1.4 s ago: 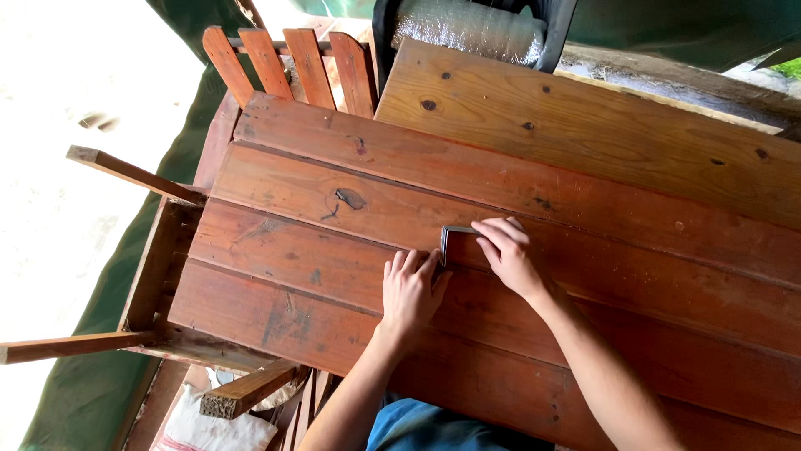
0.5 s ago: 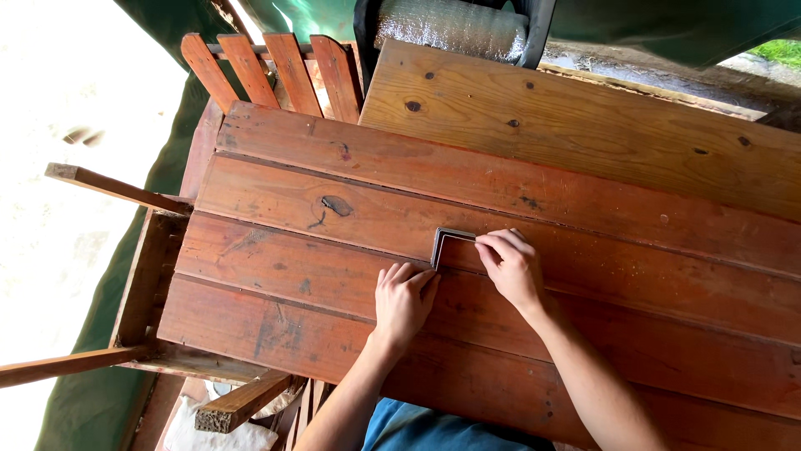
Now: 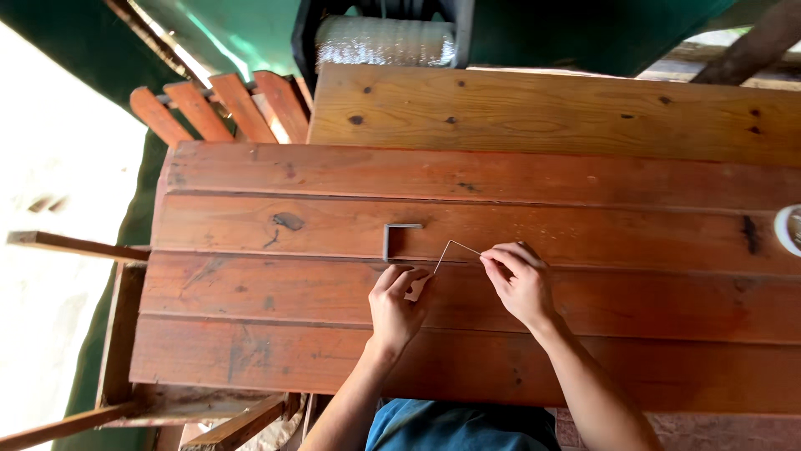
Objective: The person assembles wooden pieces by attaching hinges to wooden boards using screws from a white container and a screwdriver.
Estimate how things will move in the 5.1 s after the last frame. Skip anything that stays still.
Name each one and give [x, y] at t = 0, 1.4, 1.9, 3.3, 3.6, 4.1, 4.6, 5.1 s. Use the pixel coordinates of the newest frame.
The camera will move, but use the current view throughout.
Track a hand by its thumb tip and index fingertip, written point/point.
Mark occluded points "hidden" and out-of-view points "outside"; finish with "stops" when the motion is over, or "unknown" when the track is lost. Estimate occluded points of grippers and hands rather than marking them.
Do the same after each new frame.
metal L-shaped bracket: [451, 243] [680, 289] [682, 280] [694, 300] stops
left hand: [434, 277]/[429, 273] [706, 328]/[708, 327] [699, 316]/[700, 312] [728, 341]/[725, 338] [725, 344]/[724, 341] outside outside outside
right hand: [486, 256]/[484, 259] [738, 294]/[736, 294] [740, 290]/[740, 291] [753, 302]/[749, 301] [759, 304]/[753, 302] outside outside outside

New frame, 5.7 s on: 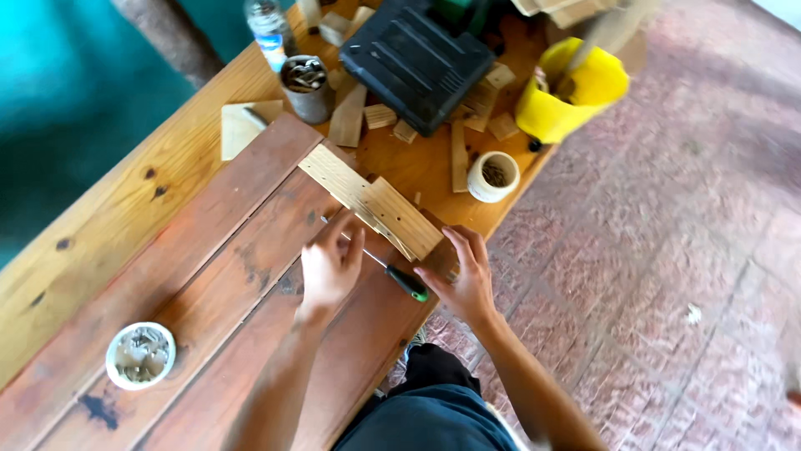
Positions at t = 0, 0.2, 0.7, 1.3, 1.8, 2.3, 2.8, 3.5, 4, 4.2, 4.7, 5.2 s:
short wooden board with holes: [403, 218] [399, 220] [344, 247] outside outside stops
left hand: [359, 232]/[358, 215] [359, 210]/[356, 194] [286, 261]/[284, 245] outside outside outside outside outside outside outside outside outside
right hand: [419, 267]/[443, 228] [411, 265]/[431, 222] [378, 278]/[393, 240] [208, 449]/[173, 427] outside outside outside outside outside outside outside outside

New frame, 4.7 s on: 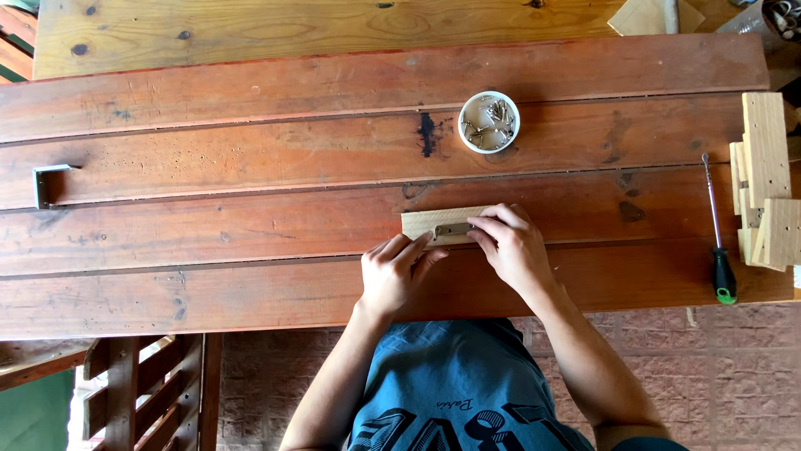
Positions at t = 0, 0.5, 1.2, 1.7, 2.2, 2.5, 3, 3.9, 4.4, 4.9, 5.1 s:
small metal screw: hidden hidden hidden hidden hidden hidden hidden hidden [485, 188] [454, 222] [448, 222]
left hand: [436, 246]/[430, 239] [437, 237]/[434, 224] [436, 238]/[435, 222] [435, 238]/[431, 224] [421, 244]/[426, 230] [410, 212]/[416, 202] [446, 158]/[447, 147] [449, 159]/[446, 148] [429, 163]/[427, 151] [414, 227]/[416, 208] [415, 223]/[412, 207]
right hand: [471, 231]/[468, 222] [471, 230]/[469, 222] [471, 227]/[465, 224] [471, 227]/[465, 222] [481, 223]/[477, 214] [499, 201]/[494, 194] [495, 159]/[493, 153] [481, 138]/[479, 136] [487, 189]/[487, 188] [458, 226]/[458, 225] [454, 225]/[453, 224]

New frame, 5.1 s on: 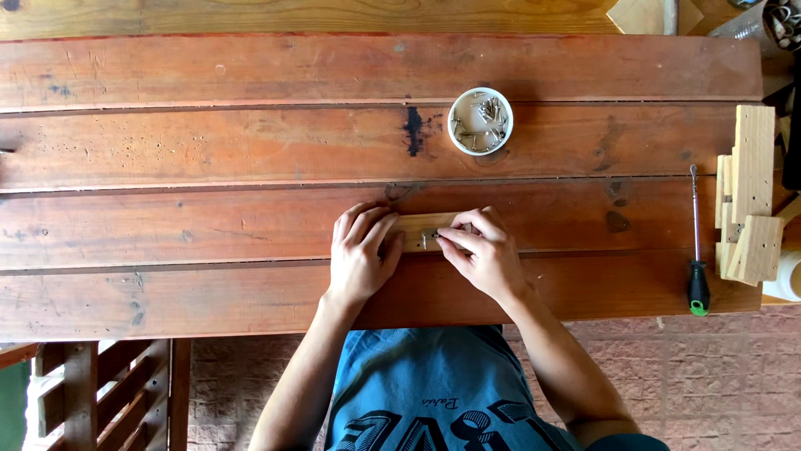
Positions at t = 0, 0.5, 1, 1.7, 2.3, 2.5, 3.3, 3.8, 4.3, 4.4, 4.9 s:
screwdriver with black and green handle: [696, 244] [696, 244] [696, 244] [696, 244] [693, 254] [684, 259] [618, 237] [517, 249] [526, 291] [527, 296] [519, 295]
left hand: [399, 232]/[397, 216] [400, 230]/[397, 216] [403, 240]/[403, 223] [636, 299]/[646, 277] [667, 301]/[695, 256] [667, 297]/[687, 256] [668, 322]/[677, 296] [427, 296]/[425, 279] [435, 264]/[418, 218] stops
right hand: [441, 236]/[439, 236] [439, 239]/[437, 237] [459, 249]/[459, 242] [638, 299]/[646, 290] [702, 294]/[724, 290] [695, 284]/[716, 282] [656, 272]/[672, 268] [546, 276]/[549, 268] [553, 313]/[547, 314] [557, 317]/[550, 320] [550, 318]/[535, 323]

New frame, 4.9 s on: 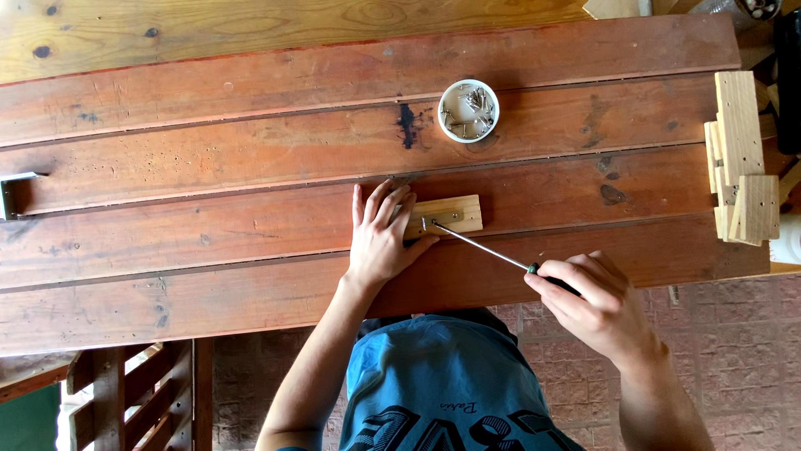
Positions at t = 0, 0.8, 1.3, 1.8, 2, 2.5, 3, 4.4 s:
short wooden board with holes: [436, 217] [439, 213] [435, 208] [432, 202] stops
left hand: [436, 240]/[415, 198] [430, 236]/[426, 217] [427, 230]/[427, 226] [424, 226]/[425, 222] stops
right hand: [545, 277]/[530, 282] [536, 287]/[531, 294] [537, 295]/[526, 293] [535, 289]/[529, 282] [535, 287]/[532, 276] [529, 291]/[536, 285] [527, 291]/[535, 284] [522, 282]/[521, 274]

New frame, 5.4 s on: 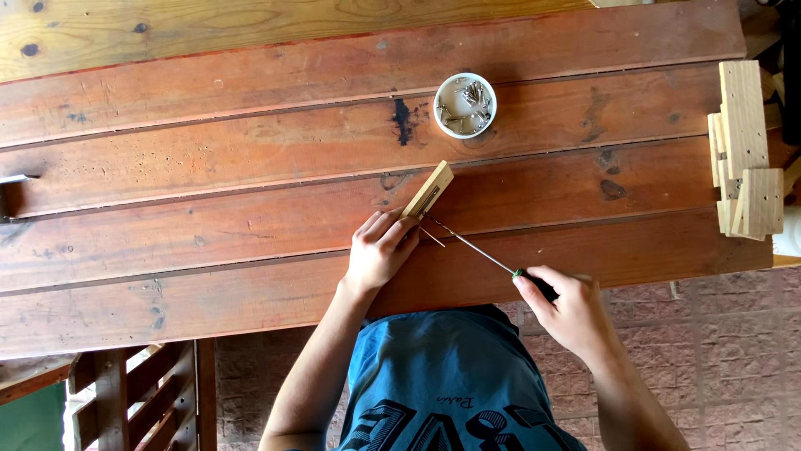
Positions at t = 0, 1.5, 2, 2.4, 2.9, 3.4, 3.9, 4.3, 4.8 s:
metal L-shaped bracket: [425, 205] [425, 204] [423, 204] [424, 205] [426, 205] [426, 207] [455, 240] [463, 237] [450, 237]
short wooden board with holes: [423, 198] [422, 197] [421, 197] [421, 197] [423, 198] [423, 198] [459, 235] [463, 235] [453, 234]
screwdriver with black and green handle: [503, 266] [496, 262] [496, 261] [498, 263] [499, 263] [498, 266] [543, 249] [532, 239] [507, 219]
small metal screw: [428, 215] [425, 214] [425, 214] [424, 214] [425, 214] [423, 211] [443, 227] [458, 239] [446, 238]
left hand: [415, 222]/[415, 222] [413, 220]/[413, 221] [413, 222]/[414, 221] [415, 222]/[415, 222] [414, 224]/[414, 224] [412, 226]/[412, 220] [445, 252]/[443, 234] [444, 251]/[444, 226] [429, 248]/[430, 226]
right hand: [519, 279]/[520, 282] [511, 281]/[516, 271] [514, 278]/[519, 273] [513, 279]/[519, 277] [515, 282]/[523, 275] [509, 286]/[514, 260] [549, 276]/[554, 260] [538, 264]/[542, 249] [517, 241]/[526, 231]

